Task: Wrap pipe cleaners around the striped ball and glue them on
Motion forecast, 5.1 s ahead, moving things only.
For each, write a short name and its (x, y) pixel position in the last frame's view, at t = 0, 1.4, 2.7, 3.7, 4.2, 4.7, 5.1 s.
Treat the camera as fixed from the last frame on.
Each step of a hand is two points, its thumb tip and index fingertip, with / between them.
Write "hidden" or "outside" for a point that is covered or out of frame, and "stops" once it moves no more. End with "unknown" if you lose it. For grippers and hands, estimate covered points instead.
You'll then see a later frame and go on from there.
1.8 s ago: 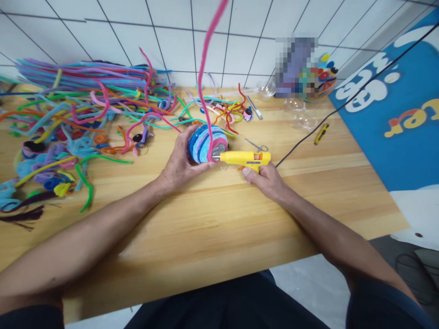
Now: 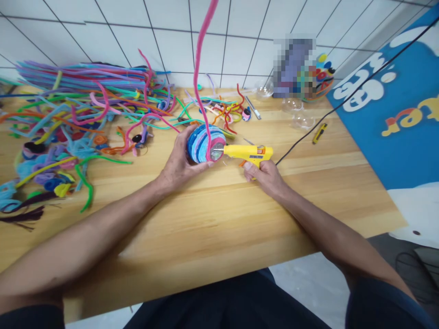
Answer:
right hand: (244, 162)/(249, 180) (244, 162)/(248, 179) (247, 152)/(243, 165) (243, 159)/(246, 174) (245, 158)/(246, 174) (245, 159)/(247, 177) (247, 158)/(252, 176)

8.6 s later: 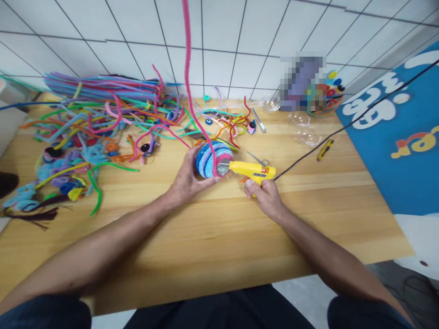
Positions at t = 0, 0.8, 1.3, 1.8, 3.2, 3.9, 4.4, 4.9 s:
right hand: (247, 178)/(251, 194) (243, 181)/(246, 195) (249, 178)/(251, 195) (240, 185)/(247, 196) (241, 186)/(246, 192) (242, 184)/(246, 191) (239, 185)/(242, 189) (242, 184)/(246, 189)

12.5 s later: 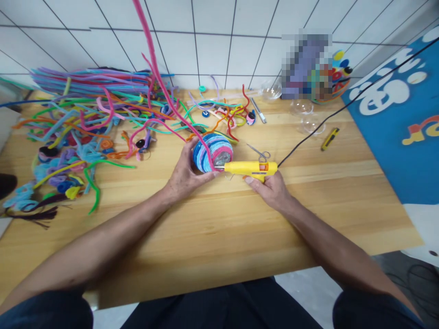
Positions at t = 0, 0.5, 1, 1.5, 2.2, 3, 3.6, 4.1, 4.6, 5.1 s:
yellow hot glue gun: (252, 169) (253, 169) (252, 167) (253, 168) (256, 162) stops
right hand: (243, 178)/(252, 185) (242, 178)/(248, 183) (242, 176)/(254, 187) (243, 176)/(250, 183) (243, 170)/(253, 186) (245, 170)/(254, 186) (245, 169)/(255, 186) (246, 168)/(256, 186) (246, 171)/(254, 187) (249, 170)/(254, 184)

